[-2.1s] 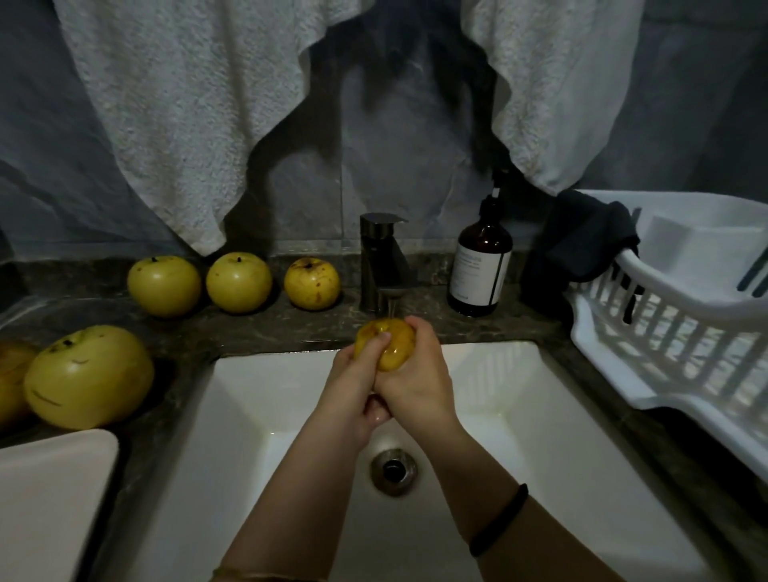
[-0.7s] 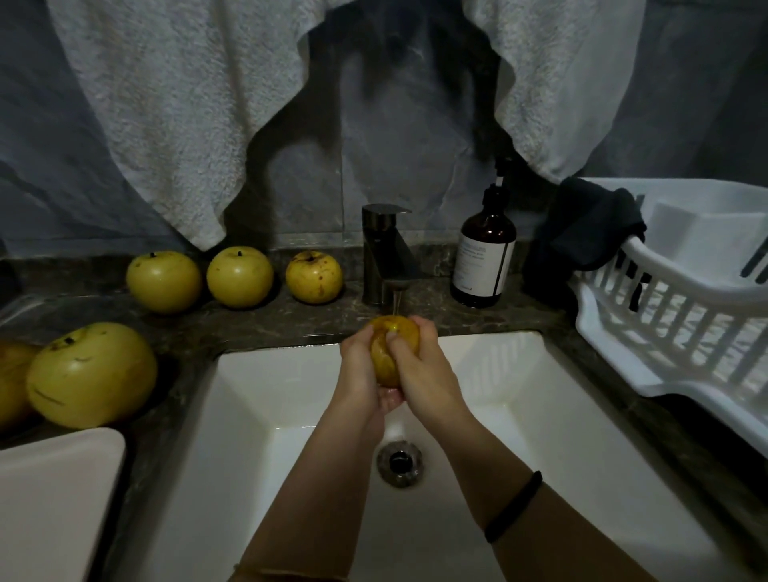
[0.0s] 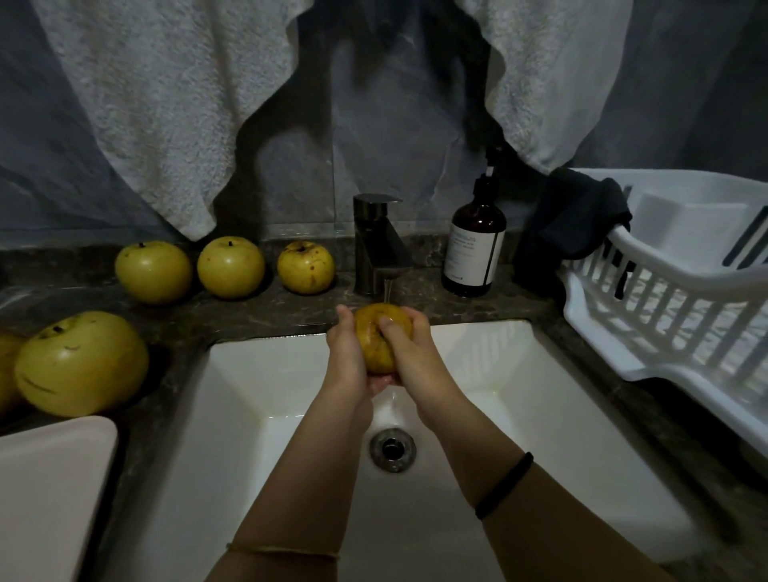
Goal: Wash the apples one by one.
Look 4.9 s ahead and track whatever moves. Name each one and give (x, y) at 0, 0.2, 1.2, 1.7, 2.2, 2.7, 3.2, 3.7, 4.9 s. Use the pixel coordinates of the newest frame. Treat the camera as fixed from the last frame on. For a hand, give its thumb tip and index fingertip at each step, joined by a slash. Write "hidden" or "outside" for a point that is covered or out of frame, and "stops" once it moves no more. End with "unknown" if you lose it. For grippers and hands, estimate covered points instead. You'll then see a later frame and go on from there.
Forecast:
left hand: (345, 302)/(365, 325) (354, 309)/(366, 325) (337, 315)/(364, 339) (354, 315)/(363, 327) (372, 309)/(364, 328) (369, 311)/(369, 329) (340, 295)/(373, 325) (321, 301)/(373, 320) (374, 304)/(393, 317)
right hand: (379, 315)/(394, 301) (374, 324)/(393, 301) (378, 331)/(388, 310) (390, 317)/(392, 301) (383, 319)/(385, 304) (369, 315)/(388, 304) (400, 295)/(398, 309) (391, 324)/(393, 307) (389, 308)/(381, 289)

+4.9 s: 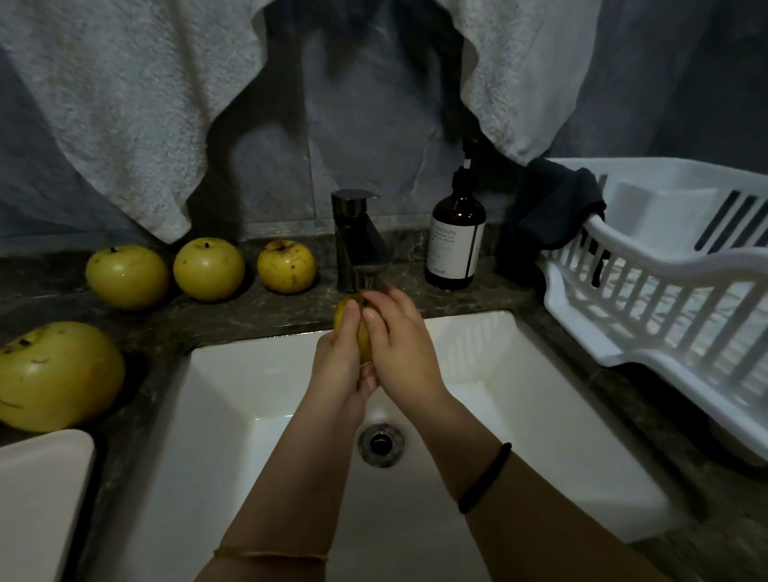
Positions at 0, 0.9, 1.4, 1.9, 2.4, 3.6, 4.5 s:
small orange-yellow apple: (359, 329) (377, 328) (358, 328) (386, 347) (381, 345) (370, 332) (371, 332)
left hand: (355, 302)/(376, 313) (352, 296)/(376, 333) (327, 329)/(386, 352) (371, 307)/(392, 344) (350, 308)/(390, 350) (353, 305)/(368, 330) (349, 306)/(384, 332)
right hand: (370, 305)/(362, 286) (344, 284)/(337, 298) (351, 284)/(335, 296) (385, 305)/(376, 323) (364, 317)/(381, 307) (371, 322)/(384, 295) (368, 313)/(383, 295)

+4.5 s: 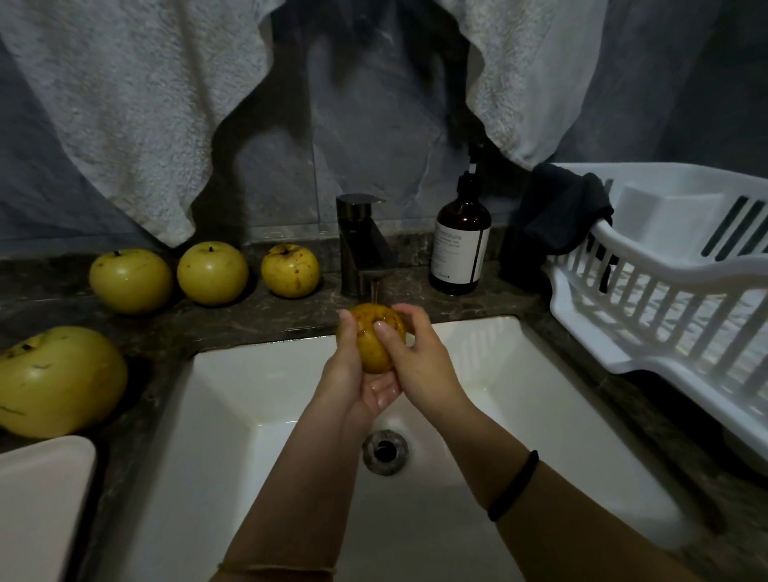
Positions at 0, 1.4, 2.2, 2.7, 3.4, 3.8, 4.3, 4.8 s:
left hand: (354, 311)/(389, 337) (370, 315)/(374, 343) (368, 316)/(377, 344) (369, 316)/(378, 346) (373, 319)/(379, 347) (372, 318)/(379, 344) (374, 320)/(383, 351) (349, 316)/(373, 348)
right hand: (373, 319)/(388, 300) (384, 320)/(392, 310) (383, 324)/(391, 311) (388, 319)/(391, 311) (391, 318)/(397, 318) (384, 321)/(395, 313) (387, 317)/(398, 323) (364, 334)/(378, 309)

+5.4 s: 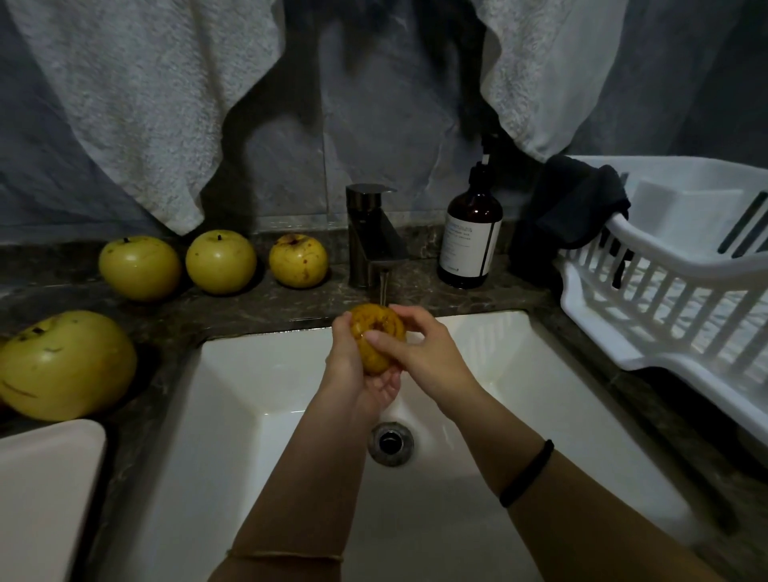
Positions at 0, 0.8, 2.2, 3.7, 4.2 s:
small orange-yellow apple: (376, 337) (382, 331) (395, 331) (412, 332) (383, 394)
left hand: (357, 311)/(382, 339) (374, 305)/(384, 331) (383, 302)/(404, 348) (314, 290)/(328, 299) (281, 303)/(289, 324)
right hand: (366, 329)/(384, 302) (392, 317)/(389, 289) (422, 287)/(413, 300) (430, 303)/(406, 341) (359, 376)/(391, 354)

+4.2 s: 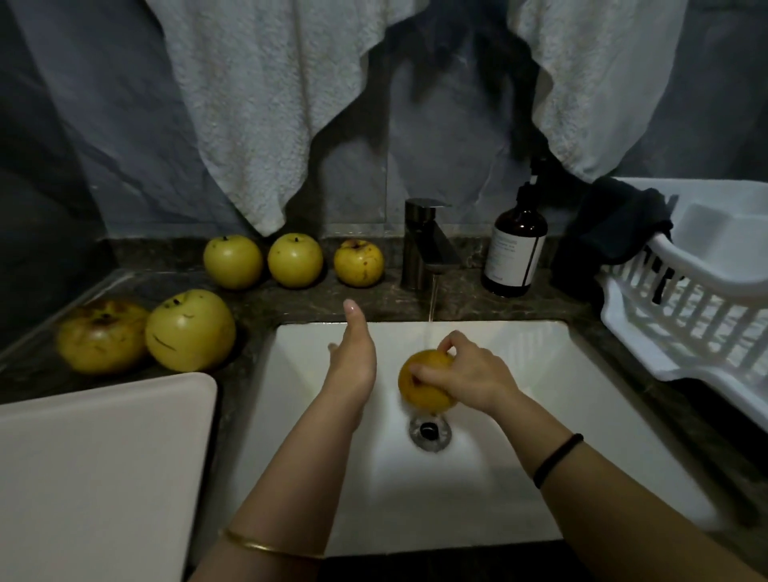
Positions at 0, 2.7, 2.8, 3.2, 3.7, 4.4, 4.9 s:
small orange-yellow apple: (428, 382) (175, 291) stops
smooth yellow-green apple: (233, 262) (225, 261) (225, 261) (231, 261) (325, 283) (438, 330) (429, 327)
right hand: (408, 364)/(436, 349) (220, 256)/(248, 231) (207, 271)/(236, 231) (221, 285)/(230, 230) (304, 287)/(342, 257) (416, 346)/(454, 295) (413, 345)/(441, 285)

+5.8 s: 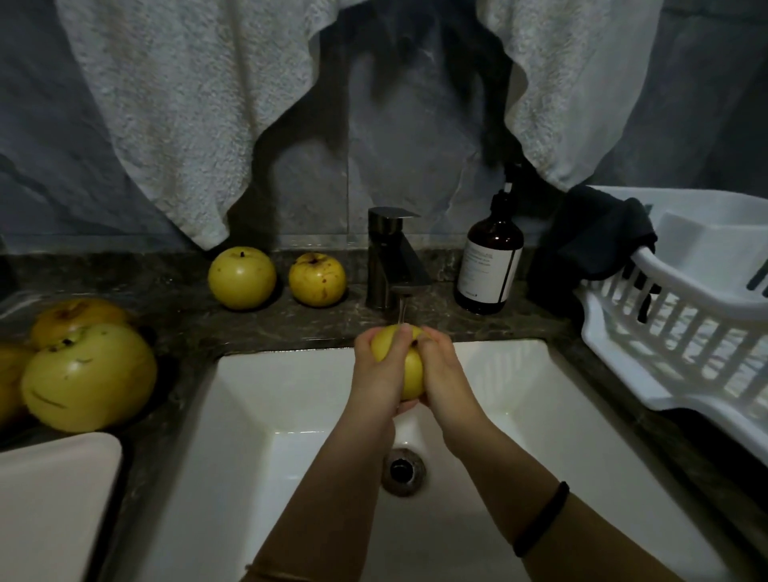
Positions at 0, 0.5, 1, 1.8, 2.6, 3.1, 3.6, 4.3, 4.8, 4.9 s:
left hand: (402, 321)/(385, 322) (383, 320)/(388, 339) (394, 322)/(399, 348) (398, 314)/(381, 323) (375, 325)/(377, 325) (371, 323)/(370, 334) (369, 321)/(378, 338) (373, 314)/(390, 349) (381, 320)/(396, 351) (379, 324)/(396, 352)
right hand: (415, 331)/(413, 322) (399, 338)/(401, 315) (390, 345)/(400, 310) (414, 327)/(411, 318) (398, 337)/(408, 326) (408, 344)/(407, 326) (399, 331)/(412, 317) (377, 340)/(402, 306) (394, 332)/(411, 316) (386, 336)/(410, 309)

